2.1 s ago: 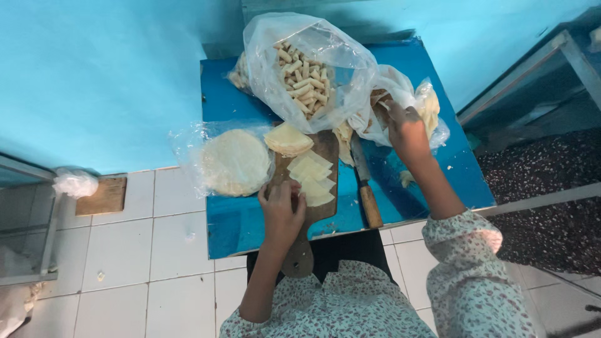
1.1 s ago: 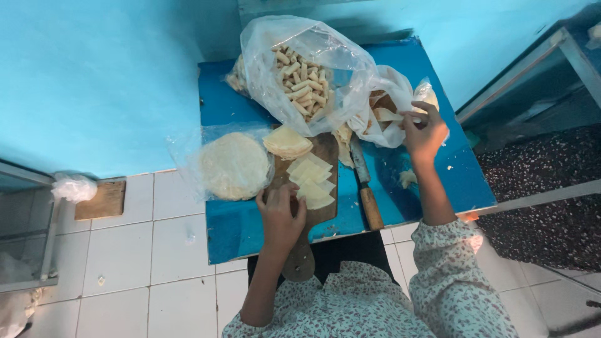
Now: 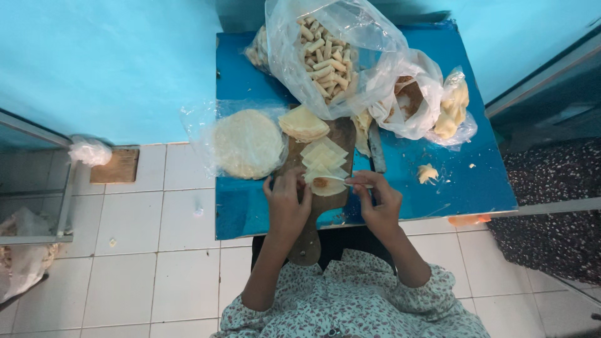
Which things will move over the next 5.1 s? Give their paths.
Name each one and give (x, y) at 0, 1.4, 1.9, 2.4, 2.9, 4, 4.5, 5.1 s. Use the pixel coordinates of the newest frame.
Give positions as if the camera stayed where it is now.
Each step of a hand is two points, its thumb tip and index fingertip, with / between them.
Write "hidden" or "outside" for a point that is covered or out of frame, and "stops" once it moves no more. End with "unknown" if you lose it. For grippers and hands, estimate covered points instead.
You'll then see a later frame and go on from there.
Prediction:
small white plastic spoon: (336, 180) (336, 180) (407, 107) (402, 100) stops
thin pastry wrapper: (327, 187) (327, 183) (330, 175) (325, 167) (318, 165) (330, 166) stops
left hand: (308, 187)/(304, 172) (314, 183)/(310, 171) (319, 178)/(318, 166) (319, 173)/(317, 160) (316, 173)/(315, 159) (319, 177)/(325, 168) (328, 179)/(329, 172) (325, 170)/(327, 167)
right hand: (357, 184)/(357, 174) (360, 188)/(357, 181) (404, 134)/(422, 112) (335, 173)/(338, 156) (324, 171)/(330, 154) (335, 180)/(337, 157) (341, 174)/(337, 158) (343, 171)/(333, 145)

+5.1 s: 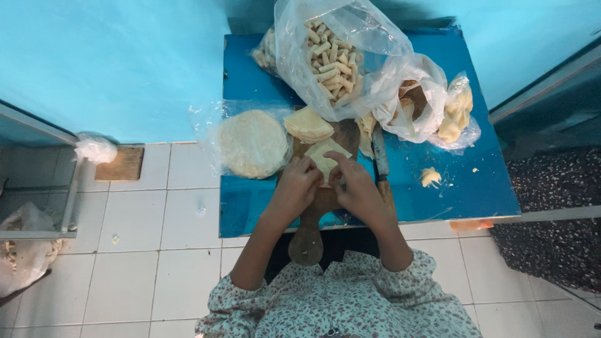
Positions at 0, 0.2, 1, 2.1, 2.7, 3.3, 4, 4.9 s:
thin pastry wrapper: (325, 181) (325, 181) (327, 178) (324, 181) (320, 168) (328, 170) hidden hidden
left hand: (317, 183)/(319, 180) (316, 185)/(318, 181) (315, 185)/(321, 179) (312, 184)/(316, 179) (312, 178)/(313, 151) (318, 188)/(327, 175) (307, 174)/(302, 166) (312, 179)/(302, 169)
right hand: (337, 184)/(327, 156) (334, 185)/(332, 168) (342, 184)/(331, 157) (331, 183)/(331, 169) (327, 178)/(325, 160) (339, 171)/(352, 146) (413, 100)/(436, 84) (403, 109)/(410, 90)

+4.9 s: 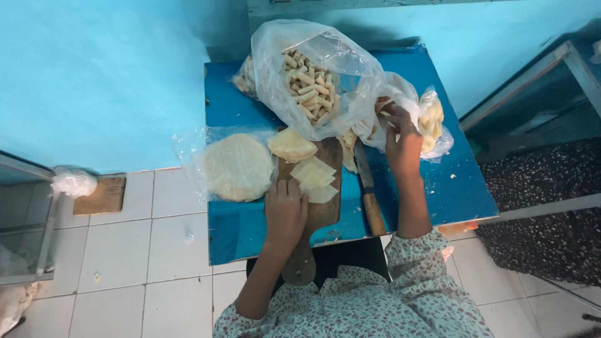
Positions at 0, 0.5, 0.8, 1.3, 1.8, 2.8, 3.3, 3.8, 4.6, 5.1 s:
small white plastic spoon: (387, 115) (400, 128) (396, 126) (399, 127) (346, 178) (380, 152) (386, 125) stops
thin pastry wrapper: (322, 193) (322, 193) (322, 193) (320, 191) (309, 193) (302, 192) (303, 193) stops
left hand: (307, 196)/(298, 187) (310, 195)/(297, 187) (308, 192)/(300, 189) (304, 187)/(297, 180) (295, 195)/(289, 182) (290, 195)/(286, 182) (291, 201)/(292, 194) (295, 200)/(295, 193) (300, 204)/(300, 195) (304, 208)/(304, 200)
right hand: (388, 124)/(392, 107) (409, 125)/(415, 108) (400, 127)/(405, 112) (419, 124)/(429, 111) (361, 175)/(367, 160) (378, 155)/(392, 144) (317, 197)/(321, 180) (315, 192)/(321, 170) (308, 201)/(313, 184) (310, 203)/(316, 187)

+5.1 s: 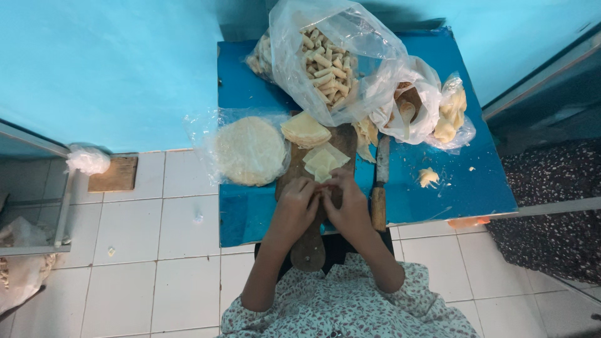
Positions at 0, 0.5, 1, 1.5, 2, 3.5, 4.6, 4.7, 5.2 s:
thin pastry wrapper: (321, 184) (323, 187) (324, 188) (325, 189) (326, 186) (330, 181) (329, 188) (331, 189) (336, 180)
left hand: (318, 197)/(318, 189) (316, 199)/(318, 189) (314, 195)/(318, 191) (318, 191)/(316, 189) (317, 192)/(317, 187) (315, 186)/(316, 182) (308, 180)/(313, 167) stops
right hand: (324, 193)/(332, 177) (329, 193)/(331, 173) (331, 191)/(330, 172) (331, 187)/(324, 167) (332, 190)/(327, 163) (329, 183)/(324, 164) (327, 183)/(330, 158) (327, 197)/(329, 165) (329, 186)/(329, 157)

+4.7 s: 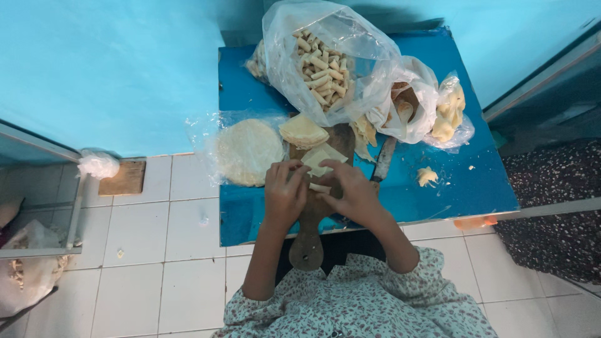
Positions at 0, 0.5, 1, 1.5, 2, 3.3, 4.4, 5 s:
small white plastic spoon: (406, 113) (406, 113) (406, 113) (406, 113) (404, 118) (414, 123) (417, 120) (334, 165)
thin pastry wrapper: (319, 188) (326, 179) (342, 81) stops
thin pastry wrapper: hidden (321, 166) (321, 166) (321, 166) (321, 170) (319, 180) (318, 175) (309, 173)
left hand: (302, 182)/(307, 168) (300, 180)/(304, 166) (310, 176)/(305, 164) (311, 171)/(301, 166) (308, 173)/(302, 164) (304, 182)/(301, 171) (303, 177)/(300, 167) (293, 175)/(290, 164)
right hand: (322, 197)/(323, 166) (324, 186)/(323, 158) (360, 81)/(380, 51) (398, 131)/(416, 114) (404, 120)/(412, 102) (440, 125)/(448, 113) (444, 121)/(453, 109) (356, 158)/(358, 147)

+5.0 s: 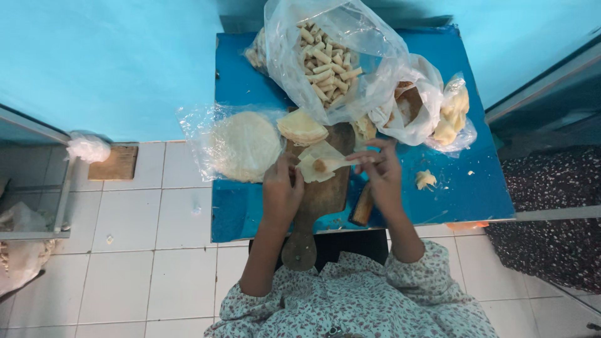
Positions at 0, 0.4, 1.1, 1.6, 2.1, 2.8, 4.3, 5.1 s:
small white plastic spoon: (340, 162) (321, 166) (394, 145) (408, 109) stops
left hand: (297, 171)/(294, 160) (301, 171)/(295, 156) (309, 174)/(309, 164) (312, 179)/(312, 174) (314, 180)/(314, 175) (311, 177)/(311, 166) (309, 181)/(312, 175) (310, 174)/(310, 171)
right hand: (364, 157)/(366, 145) (349, 174)/(344, 167) (402, 144)/(411, 135) (334, 176)/(341, 157) (327, 175)/(336, 152) (319, 176)/(321, 156) (320, 177)/(316, 158) (324, 172)/(317, 157)

